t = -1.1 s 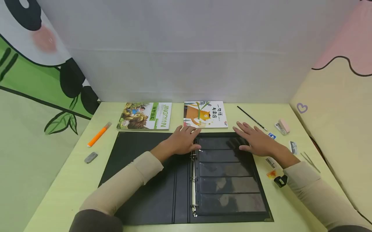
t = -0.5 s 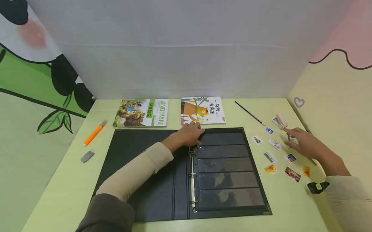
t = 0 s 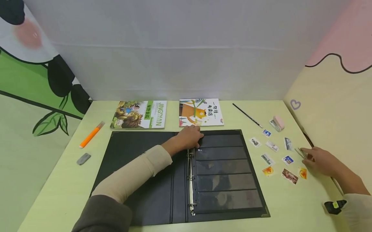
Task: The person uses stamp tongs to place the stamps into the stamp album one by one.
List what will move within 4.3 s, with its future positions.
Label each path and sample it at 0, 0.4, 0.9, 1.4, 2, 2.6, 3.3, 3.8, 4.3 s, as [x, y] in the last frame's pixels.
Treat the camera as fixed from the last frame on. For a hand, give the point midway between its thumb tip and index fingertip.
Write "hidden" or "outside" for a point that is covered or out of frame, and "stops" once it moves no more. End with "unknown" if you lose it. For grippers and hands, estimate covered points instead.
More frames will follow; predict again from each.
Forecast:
metal stamp tongs: [302, 155] [301, 154] [287, 139] [265, 140] [263, 138] [265, 139] [256, 142] [260, 131] [227, 121]
small white stamp with dark figure: [255, 142] [255, 142] [255, 142] [255, 142] [255, 142] [255, 142] [251, 146] [253, 135] [222, 125]
right hand: [296, 155] [296, 155] [283, 142] [262, 140] [259, 138] [261, 138] [253, 140] [256, 131] [224, 120]

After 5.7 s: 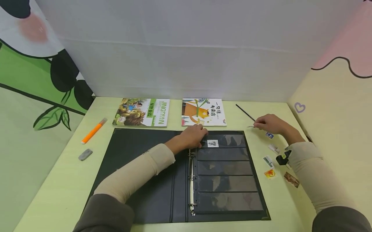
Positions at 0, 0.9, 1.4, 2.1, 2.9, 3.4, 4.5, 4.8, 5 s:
metal stamp tongs: [252, 127] [278, 136] [278, 135] [267, 131] [231, 131] [234, 130] [234, 131] [245, 128] [258, 131]
small light blue stamp: [270, 135] [270, 135] [270, 135] [259, 132] [225, 133] [229, 135] [228, 143] stops
right hand: [249, 126] [275, 137] [276, 137] [263, 131] [228, 129] [229, 128] [230, 130] [242, 127] [255, 130]

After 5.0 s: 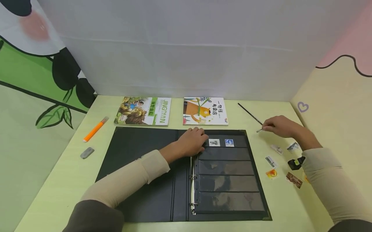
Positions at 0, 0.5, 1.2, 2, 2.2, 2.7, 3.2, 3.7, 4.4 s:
metal stamp tongs: [260, 130] [285, 145] [283, 141] [239, 135] [231, 138] [221, 147] [218, 150] [258, 138] [307, 151]
pale pinkish white stamp: [277, 149] [277, 149] [275, 142] [233, 139] [226, 142] [218, 153] [216, 156] stops
left hand: [201, 143] [202, 151] stops
right hand: [257, 129] [281, 144] [281, 141] [236, 134] [228, 137] [217, 144] [215, 147] [254, 136] [303, 150]

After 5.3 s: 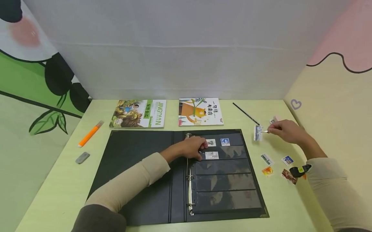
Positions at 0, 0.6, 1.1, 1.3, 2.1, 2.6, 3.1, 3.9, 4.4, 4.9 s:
metal stamp tongs: [265, 131] [235, 137] [234, 145] [232, 146] [239, 141] [265, 147] [279, 156] [267, 147] [240, 144] [222, 150]
wide gray-blue landscape stamp: [258, 133] [230, 142] [233, 152] [231, 153] stops
white and green rectangular stamp: [267, 159] [267, 159] [267, 159] [267, 159] [267, 159] [267, 159] [267, 159] [261, 150] [236, 149] [219, 155]
left hand: [199, 153] [199, 153] [200, 153] [200, 153] [200, 152] [199, 162] [200, 167] stops
right hand: [263, 131] [231, 134] [230, 141] [227, 143] [236, 138] [261, 144] [275, 155] [263, 146] [237, 142] [219, 147]

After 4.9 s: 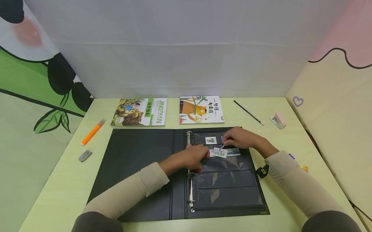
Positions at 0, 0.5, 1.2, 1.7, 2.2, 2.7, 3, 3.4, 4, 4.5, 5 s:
metal stamp tongs: [222, 148] [213, 159] [213, 161] [213, 160] [237, 147] [280, 146] [297, 152] [295, 155] [287, 143] [250, 137] [231, 151]
white and green rectangular stamp: [220, 153] [212, 165] stops
dark blue stamp with white border: [292, 156] [292, 156] [292, 156] [292, 156] [292, 156] [292, 156] [292, 156] [292, 156] [277, 149] [243, 144] [228, 160]
right hand: [219, 145] [208, 155] [208, 157] [208, 157] [234, 144] [278, 145] [293, 152] [291, 154] [283, 142] [247, 136] [227, 148]

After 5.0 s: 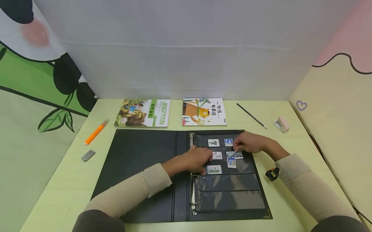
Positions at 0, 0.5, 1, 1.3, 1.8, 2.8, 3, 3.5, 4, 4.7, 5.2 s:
metal stamp tongs: [234, 153] [234, 158] [253, 152] [269, 158] [282, 166] [259, 152] [248, 153] [226, 165] [216, 174] [220, 171] [251, 158]
yellow-orange stamp: [271, 172] [271, 172] [271, 172] [271, 172] [271, 172] [253, 159] [243, 160] [224, 173] [215, 183] stops
left hand: [203, 167] [203, 167] [205, 167] [206, 177] [205, 181] stops
right hand: [231, 150] [230, 154] [251, 150] [267, 157] [279, 164] [256, 151] [245, 151] [222, 161] [212, 170] [217, 167] [248, 155]

